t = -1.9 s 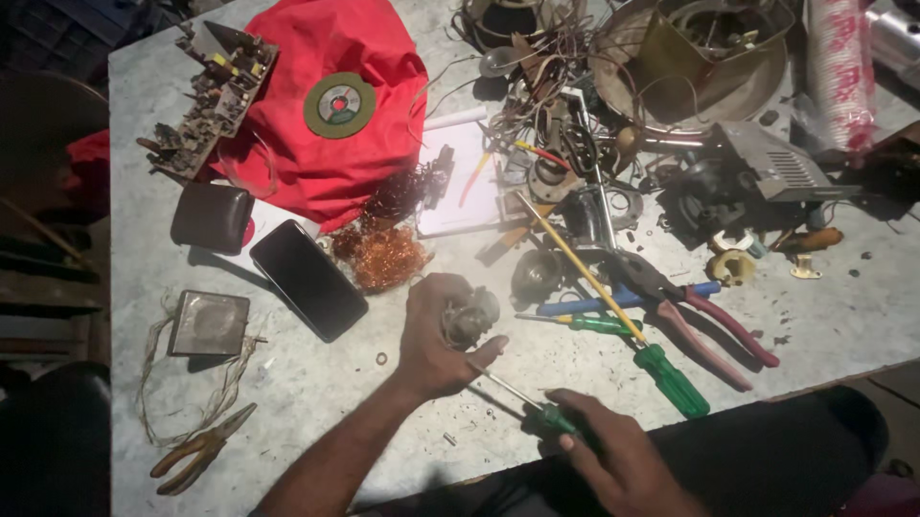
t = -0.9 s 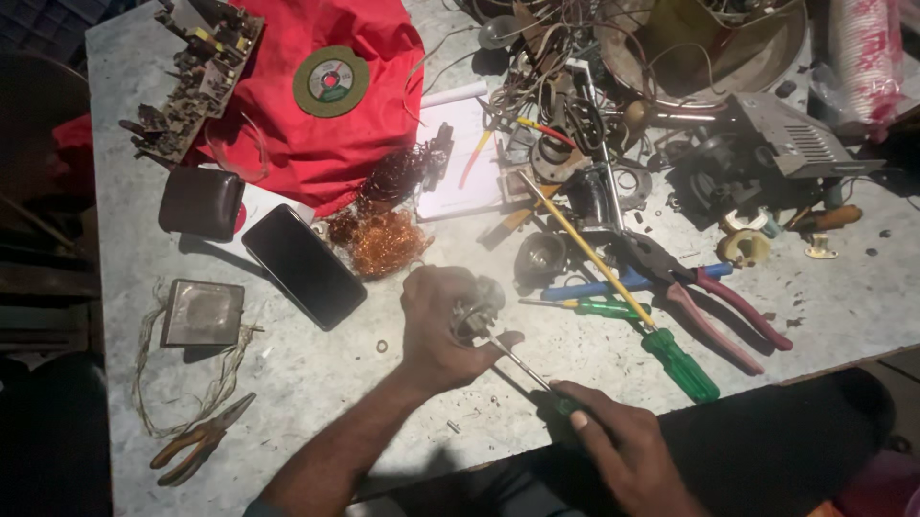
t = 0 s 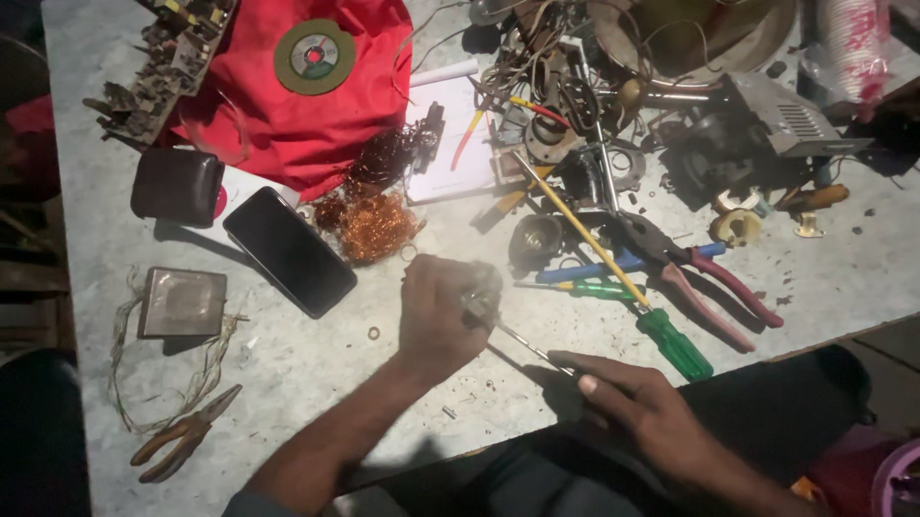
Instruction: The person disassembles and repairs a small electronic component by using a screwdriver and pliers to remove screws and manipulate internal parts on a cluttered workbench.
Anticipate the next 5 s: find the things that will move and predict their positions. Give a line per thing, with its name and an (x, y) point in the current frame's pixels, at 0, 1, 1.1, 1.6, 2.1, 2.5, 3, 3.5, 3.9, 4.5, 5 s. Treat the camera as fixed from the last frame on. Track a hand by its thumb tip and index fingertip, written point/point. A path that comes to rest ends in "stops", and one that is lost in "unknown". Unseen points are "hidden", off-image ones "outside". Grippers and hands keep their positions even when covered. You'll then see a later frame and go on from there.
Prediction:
green-handled screwdriver with steel shaft: (562, 369) (565, 362) (573, 366) (572, 363) (574, 363) (575, 362) (579, 347) (580, 344) (580, 345) (580, 344) (580, 354)
left hand: (490, 299)/(482, 274) (487, 299)/(473, 280) (488, 298)/(474, 279) (487, 305)/(471, 278) (490, 307)/(473, 279) (488, 306)/(472, 280) (491, 311)/(472, 269) (493, 312)/(471, 269) (494, 311)/(470, 268) (490, 304)/(470, 270) (499, 307)/(463, 263)
right hand: (585, 387)/(557, 364) (611, 407)/(567, 359) (603, 400)/(581, 352) (594, 411)/(586, 357) (609, 411)/(589, 362) (618, 417)/(590, 359) (622, 385)/(614, 352) (625, 377)/(603, 339) (618, 378)/(600, 341) (626, 383)/(602, 334) (635, 372)/(605, 341)

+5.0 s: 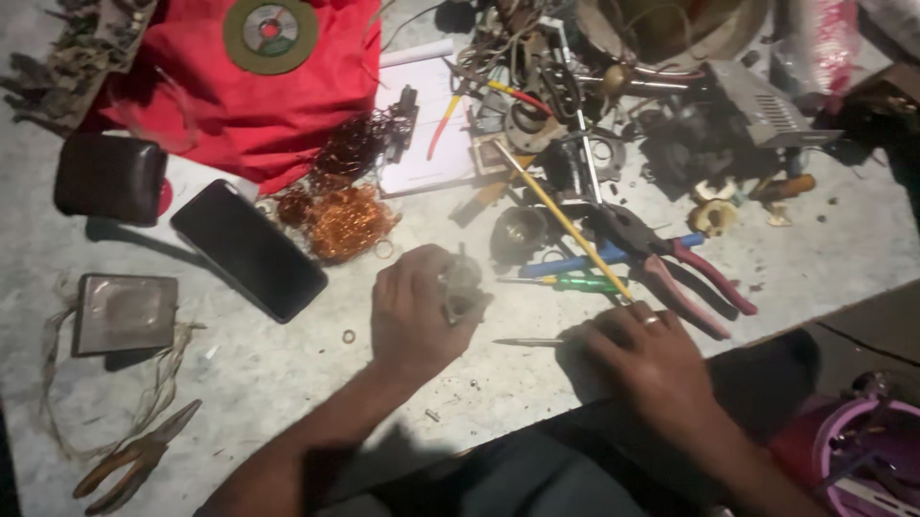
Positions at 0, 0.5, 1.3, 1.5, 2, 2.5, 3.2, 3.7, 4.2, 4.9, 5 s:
small metal carburetor-like component: (460, 287) (464, 285) (462, 287) (461, 288) (471, 283) (468, 282) (460, 280) (464, 283) (465, 286) (494, 303) (500, 306)
pink-handled combination pliers: (663, 258) (664, 256) (573, 350) (592, 281) (589, 276) (589, 276) (589, 276) (569, 268) (606, 369) (601, 357) (616, 350)
long yellow-shaft screwdriver with green handle: (592, 254) (592, 254) (592, 254) (592, 254) (592, 254) (592, 254) (600, 237) (623, 250) stops
left hand: (485, 299)/(448, 256) (486, 299)/(450, 253) (482, 303)/(455, 262) (483, 302)/(454, 261) (479, 306)/(462, 257) (481, 300)/(462, 253) (488, 298)/(452, 254) (486, 300)/(458, 258) (493, 300)/(458, 260) (519, 338)/(496, 278) (523, 339)/(494, 279)
right hand: (618, 358)/(589, 329) (673, 302)/(704, 253) (603, 399)/(602, 344) (626, 334)/(632, 273) (509, 319)/(504, 295) (523, 310)/(517, 280) (674, 323)/(687, 299) (619, 292)/(608, 242) (599, 415)/(582, 377) (614, 400)/(596, 359) (641, 393)/(628, 321)

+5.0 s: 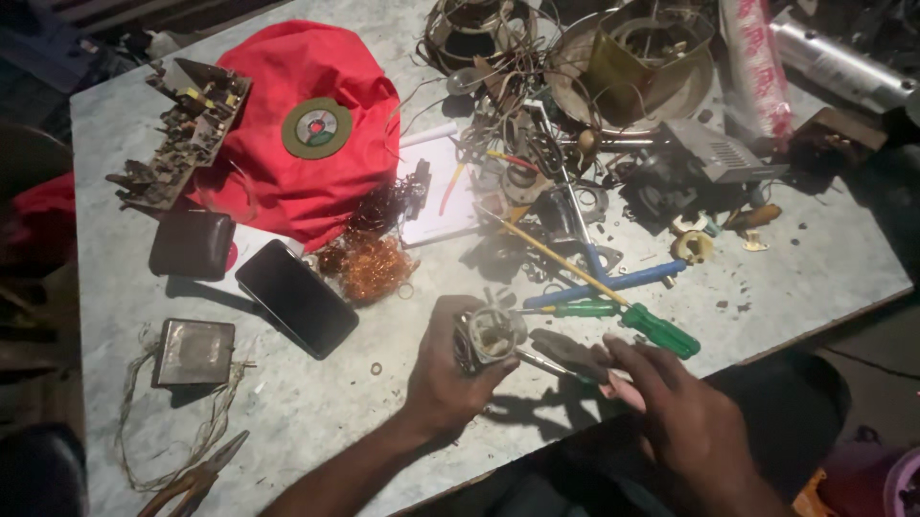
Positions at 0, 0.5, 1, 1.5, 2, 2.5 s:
small metal carburetor-like component: (492, 335) (488, 342) (454, 316) stops
pink-handled combination pliers: (598, 371) (579, 365) (566, 308) (522, 320) stops
T-wrench with blue handle: (579, 223) (579, 223) (579, 223) (578, 226) (600, 213) (741, 174)
left hand: (514, 362)/(486, 312) (510, 359)/(475, 314) (486, 333)/(438, 292) (485, 337)/(441, 294) (486, 334)/(444, 292) (489, 331)/(449, 290)
right hand: (632, 416)/(608, 347) (624, 422)/(601, 330) (583, 328)/(583, 287) (632, 294)/(606, 264) (672, 271)/(632, 251) (801, 249)/(793, 216)

